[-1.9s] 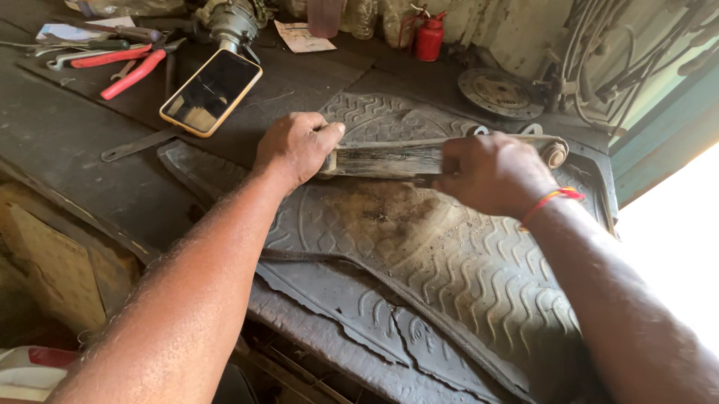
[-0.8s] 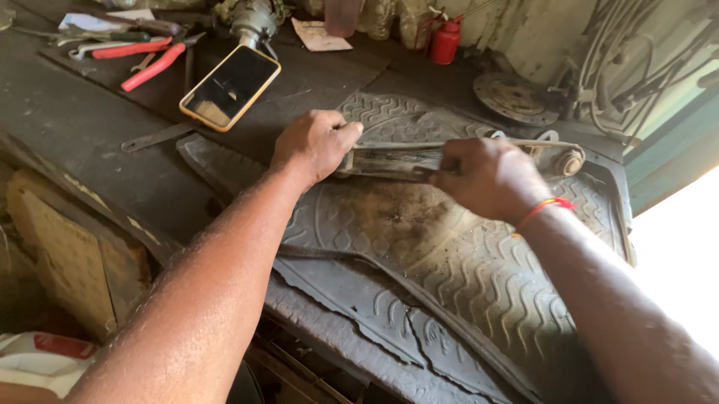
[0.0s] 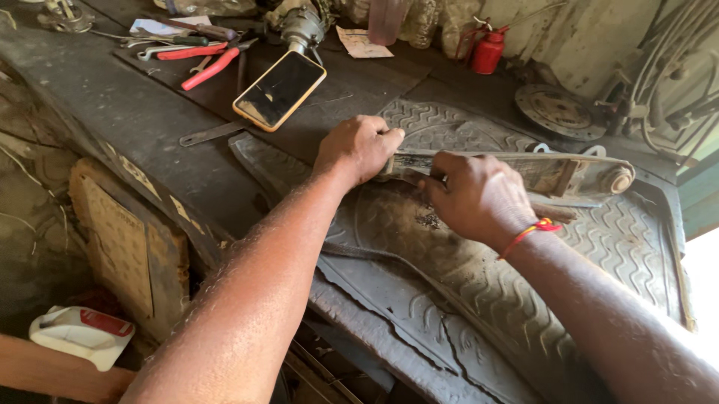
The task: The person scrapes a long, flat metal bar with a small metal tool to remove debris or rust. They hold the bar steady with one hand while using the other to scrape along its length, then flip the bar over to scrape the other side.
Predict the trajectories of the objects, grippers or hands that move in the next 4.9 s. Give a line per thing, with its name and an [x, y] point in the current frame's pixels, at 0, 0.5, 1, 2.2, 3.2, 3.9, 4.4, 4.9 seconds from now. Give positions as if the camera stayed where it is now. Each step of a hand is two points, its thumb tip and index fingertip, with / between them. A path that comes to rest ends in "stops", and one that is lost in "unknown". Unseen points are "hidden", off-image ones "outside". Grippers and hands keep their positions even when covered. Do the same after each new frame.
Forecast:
long tapered metal bar: [502, 173] [504, 171] [503, 172] [501, 171] [486, 171] stops
flat metal scraper blade: [413, 177] [414, 171] [411, 174] [463, 175] hidden [629, 134] [618, 133] [615, 132]
right hand: [425, 185]/[439, 177] [444, 175]/[433, 167] [441, 180]/[431, 175] [480, 178]/[470, 176] [620, 113]/[627, 125] [600, 140]/[607, 158] [596, 148]/[604, 158] [594, 147]/[605, 158]

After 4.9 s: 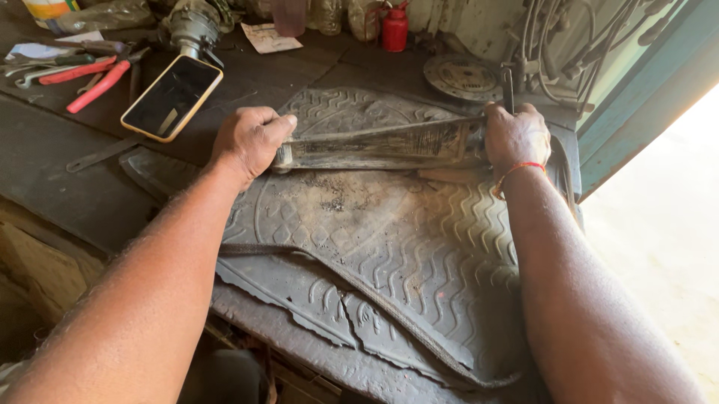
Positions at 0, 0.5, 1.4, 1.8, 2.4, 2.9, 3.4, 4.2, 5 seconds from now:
long tapered metal bar: [393, 147] [392, 146] [393, 148] [394, 126] [387, 115] [378, 136] [389, 133] [383, 126] [385, 138]
flat metal scraper blade: [508, 90] [507, 89] [511, 91] [550, 66] [561, 66] [537, 75] [540, 76] hidden [510, 94]
left hand: [293, 120]/[287, 139] [293, 120]/[288, 139] [299, 125]/[278, 156] [295, 121]/[278, 135] [282, 105]/[262, 108] [262, 95]/[261, 123] [324, 154]/[306, 144] [311, 128]/[298, 131] [319, 150]/[301, 146]
right hand: [490, 107]/[507, 116] [487, 108]/[504, 116] [483, 106]/[486, 119] [507, 85]/[507, 73] [524, 100]/[536, 71] [504, 91]/[504, 88] [513, 81]/[497, 73] [500, 101]/[493, 104] [471, 114]/[486, 114]

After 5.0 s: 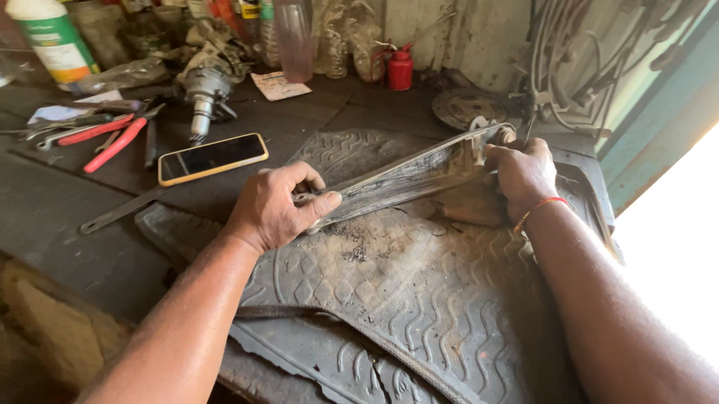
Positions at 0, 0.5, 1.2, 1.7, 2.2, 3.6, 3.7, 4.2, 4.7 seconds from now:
flat metal scraper blade: [528, 129] hidden hidden hidden [403, 197] [399, 265] stops
folded brown sandpaper: [470, 213] [470, 213] [470, 213] [470, 213] hidden [445, 184] [448, 178] [450, 177] [374, 206]
right hand: [488, 150]/[504, 149] [480, 149]/[509, 142] [479, 150]/[509, 145] [487, 143]/[504, 138] [409, 217]/[402, 193] [444, 177]/[446, 174] [446, 175]/[449, 169] [444, 182]/[445, 175] [385, 209]/[383, 204]

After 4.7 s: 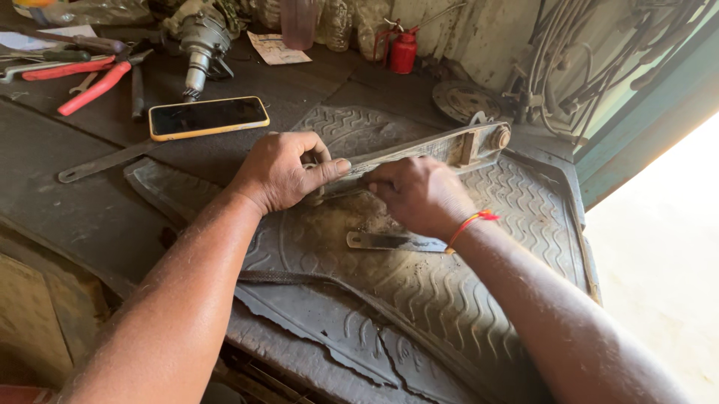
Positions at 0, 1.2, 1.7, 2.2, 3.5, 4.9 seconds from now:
folded brown sandpaper: [371, 184] [366, 179] [342, 186] [332, 189] [329, 182] hidden
left hand: [347, 167]/[323, 167] [346, 163]/[322, 163] [337, 146]/[321, 156] [332, 145]/[316, 155] [312, 129]/[308, 143] [316, 140]/[310, 150]
right hand: [384, 188]/[380, 183] [369, 182]/[372, 178] [354, 191]/[346, 182] [350, 193]/[335, 184] [343, 194]/[332, 178] [439, 173]/[439, 169]

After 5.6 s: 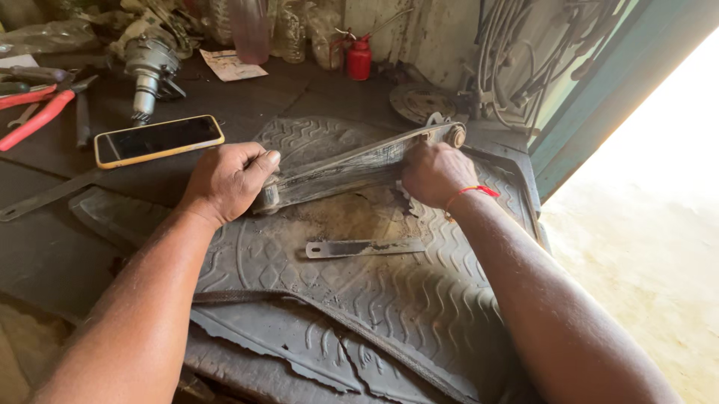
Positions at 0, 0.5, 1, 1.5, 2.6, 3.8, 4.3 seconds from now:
long tapered metal bar: [359, 168] [358, 169] [360, 167] [360, 168] [353, 164] [364, 147] [312, 41]
left hand: [278, 158]/[270, 168] [275, 158]/[270, 167] [275, 157]/[269, 166] [276, 156]/[271, 167] [270, 154]/[265, 165] [406, 101]/[383, 115] outside
right hand: [413, 168]/[412, 165] [409, 169]/[407, 165] [366, 187]/[364, 187] [368, 187]/[369, 191] [442, 149]/[442, 140] [454, 127]/[461, 114] [433, 114]/[449, 113]

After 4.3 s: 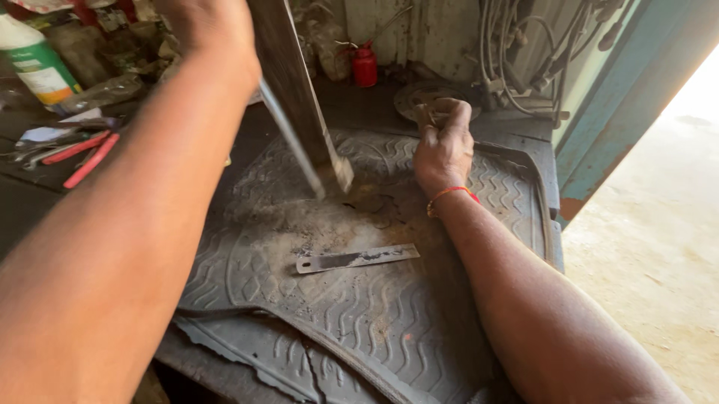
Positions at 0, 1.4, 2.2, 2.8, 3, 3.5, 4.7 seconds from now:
long tapered metal bar: [283, 62] [316, 157] [341, 168] [332, 172] [330, 173] [322, 171] [314, 169]
folded brown sandpaper: [431, 114] [431, 123] [334, 177] [349, 172] hidden hidden hidden
left hand: outside/[227, 7] [264, 167]/[275, 180] [314, 207]/[283, 130] [313, 205]/[283, 132] [310, 203]/[279, 133] [292, 198]/[265, 137] [295, 196]/[264, 139]
right hand: [421, 111]/[440, 107] [430, 128]/[432, 116] [351, 175]/[345, 172] [342, 187]/[353, 172] [280, 224]/[293, 176] [264, 249]/[284, 181] [259, 236]/[279, 166]

